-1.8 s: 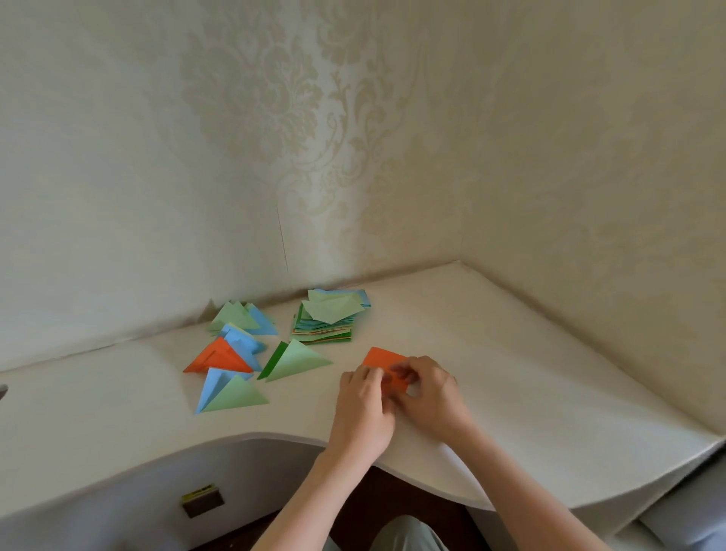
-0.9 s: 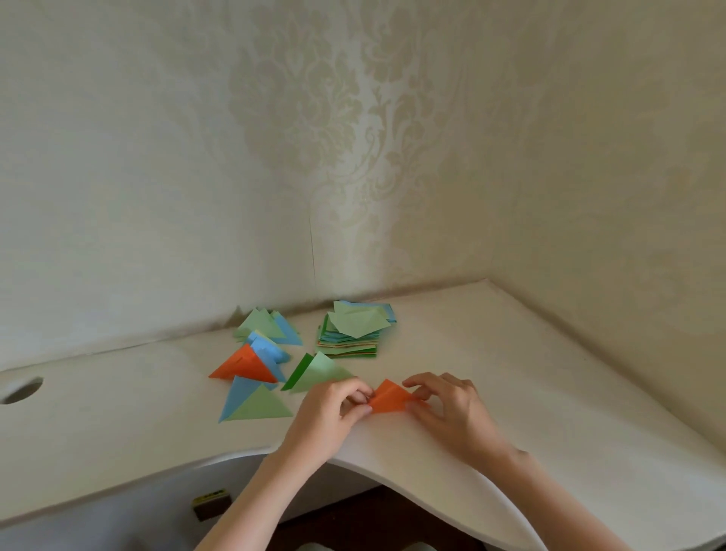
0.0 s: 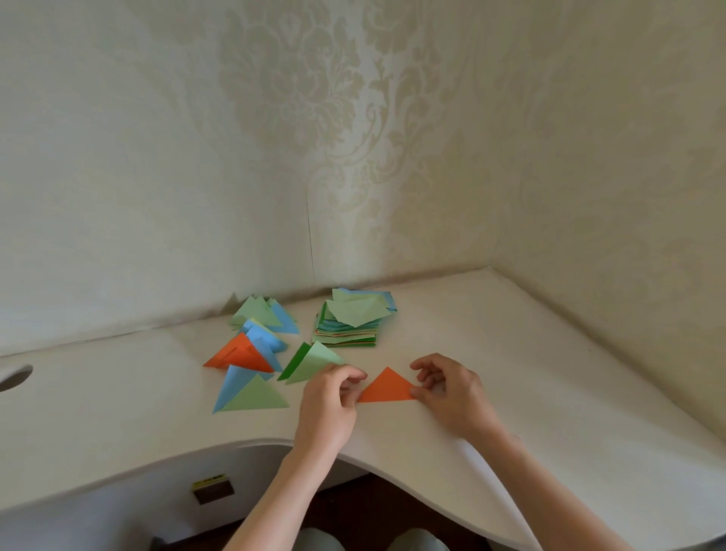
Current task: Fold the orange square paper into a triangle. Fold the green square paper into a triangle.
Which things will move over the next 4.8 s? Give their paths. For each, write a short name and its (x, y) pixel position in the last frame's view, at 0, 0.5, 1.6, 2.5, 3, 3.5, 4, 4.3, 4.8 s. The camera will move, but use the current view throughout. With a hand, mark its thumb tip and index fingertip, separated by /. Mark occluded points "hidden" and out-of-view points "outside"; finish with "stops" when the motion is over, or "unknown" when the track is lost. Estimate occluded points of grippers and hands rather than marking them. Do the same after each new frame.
orange paper: (388, 389) (390, 387) (343, 371) (343, 371) (343, 371) (341, 369) (338, 317) (350, 311) (358, 306)
stack of colored paper squares: (349, 322) (349, 322) (356, 314) (427, 312) (421, 307) (416, 311) stops
bunch of dark and light green paper triangles: (307, 361) (307, 361) (307, 361) (307, 361) (307, 361) (320, 352) (326, 304) (326, 295) (322, 305)
light green paper: (358, 310) (358, 310) (356, 305) (425, 304) (419, 287) (422, 292) stops
left hand: (355, 388)/(366, 374) (384, 380)/(379, 359) (358, 330)/(331, 300) (430, 318)/(402, 293) (367, 326)/(359, 304) (320, 370)/(319, 347) (319, 318)/(324, 304) (338, 307)/(340, 279) (356, 316)/(359, 315)
right hand: (414, 393)/(412, 371) (416, 393)/(412, 372) (359, 340)/(380, 279) (424, 332)/(427, 301) (405, 325)/(409, 297) (340, 380)/(345, 354) (344, 316)/(344, 311) (369, 289)/(370, 278) (429, 312)/(437, 298)

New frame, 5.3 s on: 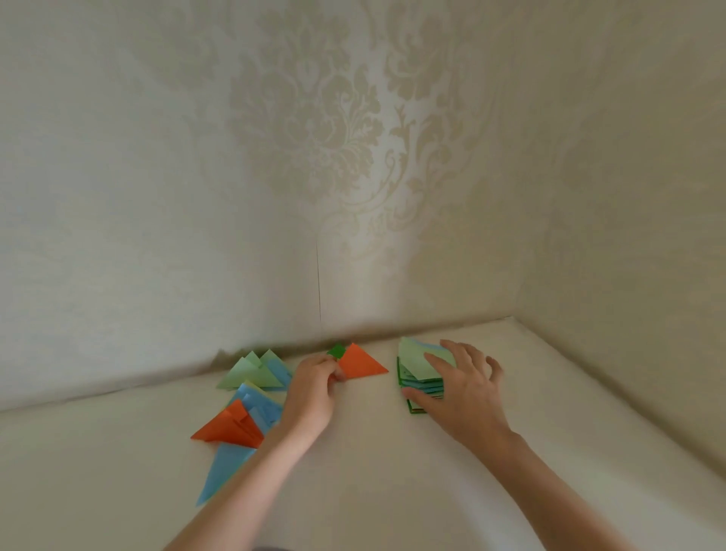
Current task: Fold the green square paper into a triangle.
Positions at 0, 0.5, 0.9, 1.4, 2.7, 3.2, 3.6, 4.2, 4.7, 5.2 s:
light green paper: (422, 360) (422, 398) (419, 486) (413, 481) (421, 485) (422, 482) (425, 488) (426, 506) (387, 479) (386, 469)
left hand: (326, 376)/(343, 381) (366, 432)/(378, 421) (404, 486)/(399, 465) (391, 468)/(393, 449) (405, 478)/(407, 458) (409, 468)/(408, 447) (397, 471)/(411, 454) (435, 506)/(418, 458) (362, 475)/(377, 446) (380, 459)/(371, 430)
right hand: (407, 386)/(426, 355) (419, 403)/(419, 401) (417, 510)/(414, 503) (414, 490)/(412, 462) (424, 487)/(432, 491) (420, 494)/(428, 457) (428, 497)/(430, 453) (493, 506)/(437, 441) (395, 473)/(401, 444) (384, 467)/(397, 441)

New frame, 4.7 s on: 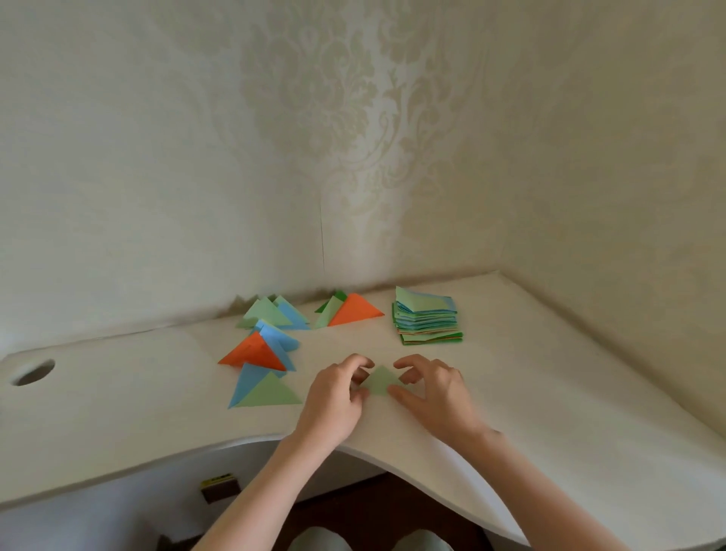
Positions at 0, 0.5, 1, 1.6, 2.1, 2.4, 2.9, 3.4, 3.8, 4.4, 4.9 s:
light green paper: (381, 381) (381, 377) (380, 382) (381, 379) (354, 320) (350, 323) stops
light green paper: (420, 300) (420, 300) (420, 300) (420, 300) (411, 296) (411, 301) (415, 303) (429, 329) (411, 373) (407, 374) (406, 377)
blue paper: hidden hidden hidden hidden hidden hidden (409, 294) (413, 315) (416, 322) stops
left hand: (362, 386)/(374, 365) (376, 375)/(369, 353) (353, 382)/(363, 367) (377, 375)/(374, 362) (343, 317)/(344, 312) (339, 324)/(335, 318) (348, 325)/(348, 316) (371, 362)/(376, 346) (388, 397)/(381, 381) (408, 379)/(400, 371) (384, 377)/(394, 368)
right hand: (388, 384)/(394, 363) (380, 381)/(391, 363) (396, 386)/(398, 360) (396, 385)/(395, 366) (416, 304)/(420, 292) (401, 308)/(411, 308) (415, 307)/(417, 308) (425, 353)/(428, 345) (406, 398)/(411, 395) (403, 390)/(409, 369) (413, 396)/(409, 374)

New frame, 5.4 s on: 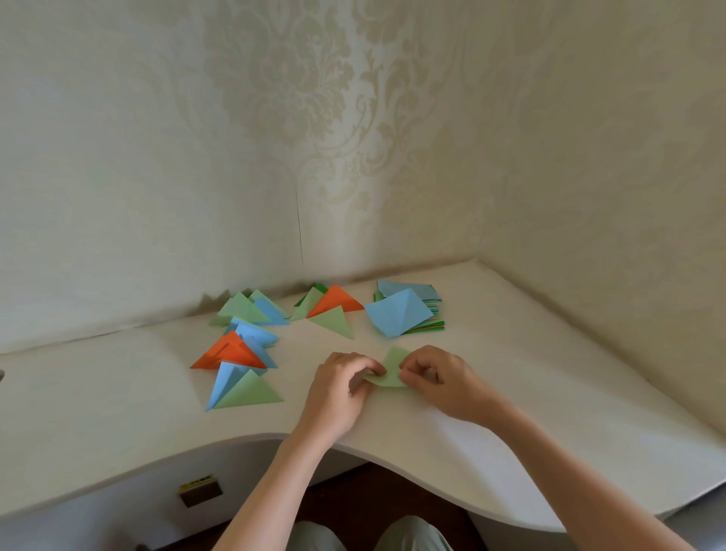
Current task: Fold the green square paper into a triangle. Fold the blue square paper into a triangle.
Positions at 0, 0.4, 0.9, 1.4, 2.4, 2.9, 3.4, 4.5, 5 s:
light green paper: (390, 369) (392, 370) (389, 368) (390, 370) (374, 384) (362, 375) (360, 378) (349, 354) (337, 326)
left hand: (365, 380)/(383, 372) (378, 378)/(383, 365) (392, 373)/(385, 350) (388, 373)/(380, 352) (370, 394)/(377, 371) (365, 369)/(349, 349) (328, 379)/(342, 364) (336, 350)/(334, 342) (328, 326)/(323, 317)
right hand: (402, 374)/(406, 379) (400, 388)/(407, 385) (396, 381)/(402, 366) (401, 386)/(402, 363) (408, 405)/(385, 361) (366, 372)/(380, 356) (377, 373)/(377, 361) (387, 348)/(396, 327) (399, 339)/(400, 340)

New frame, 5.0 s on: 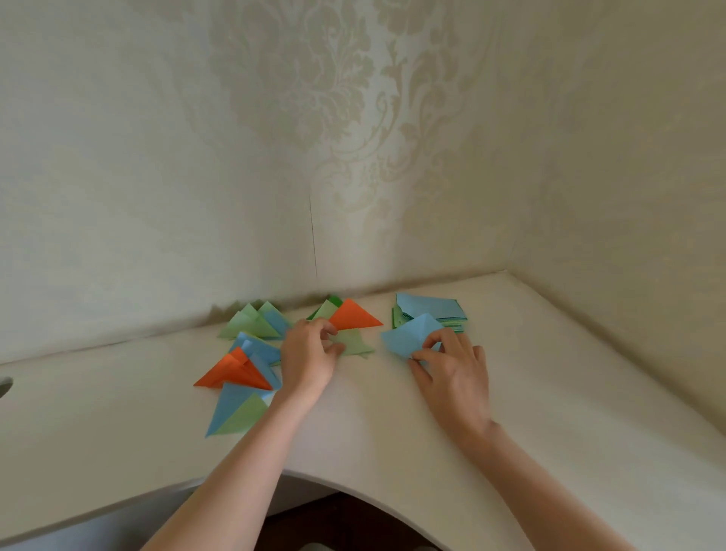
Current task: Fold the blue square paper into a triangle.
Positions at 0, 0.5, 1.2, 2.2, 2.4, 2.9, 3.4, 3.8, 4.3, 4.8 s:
blue paper: (411, 337) (407, 388) (397, 398) (409, 406) (410, 403) (410, 403) (415, 402) (409, 419) (385, 407) (382, 407)
left hand: (341, 343)/(335, 333) (390, 416)/(402, 399) (379, 411)/(392, 393) (391, 406)/(386, 409) (400, 396)/(394, 387) (389, 399)/(392, 387) (415, 421)/(415, 404) (418, 438)/(398, 416) (364, 403)/(357, 406) (370, 394)/(356, 393)
right hand: (418, 362)/(419, 364) (396, 419)/(399, 417) (404, 417)/(401, 392) (425, 427)/(426, 425) (417, 409)/(424, 415) (422, 420)/(417, 403) (428, 419)/(417, 401) (470, 423)/(414, 378) (397, 407)/(397, 389) (393, 406)/(398, 383)

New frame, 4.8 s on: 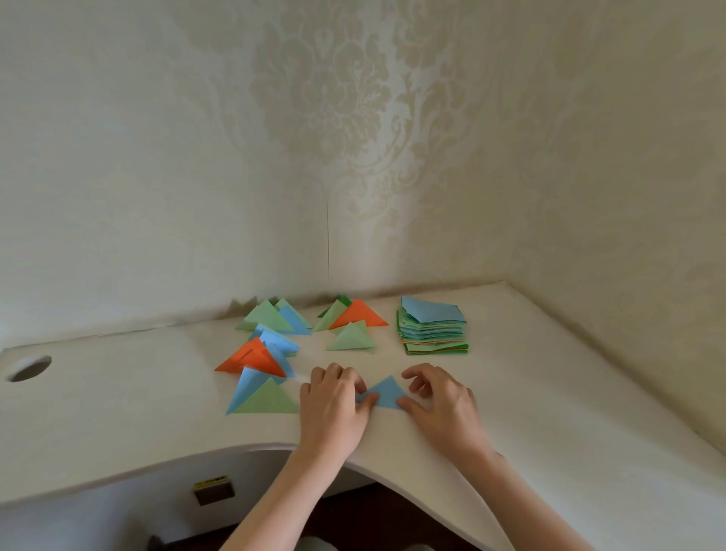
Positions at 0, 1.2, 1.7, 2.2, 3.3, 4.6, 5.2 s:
blue paper: (387, 394) (362, 355) (357, 342) stops
blue paper: (431, 310) (431, 310) (428, 308) (424, 343) (417, 393) stops
left hand: (376, 385)/(362, 384) (344, 346)/(342, 344) (335, 345)/(342, 346) (359, 353)/(347, 342) (400, 399)/(402, 396) (408, 407)/(409, 407) (413, 398)/(403, 382)
right hand: (396, 397)/(401, 375) (425, 334)/(427, 328) (419, 317)/(419, 325) (422, 355)/(430, 354) (418, 414)/(417, 396) (421, 417)/(426, 416) (413, 408)/(425, 404)

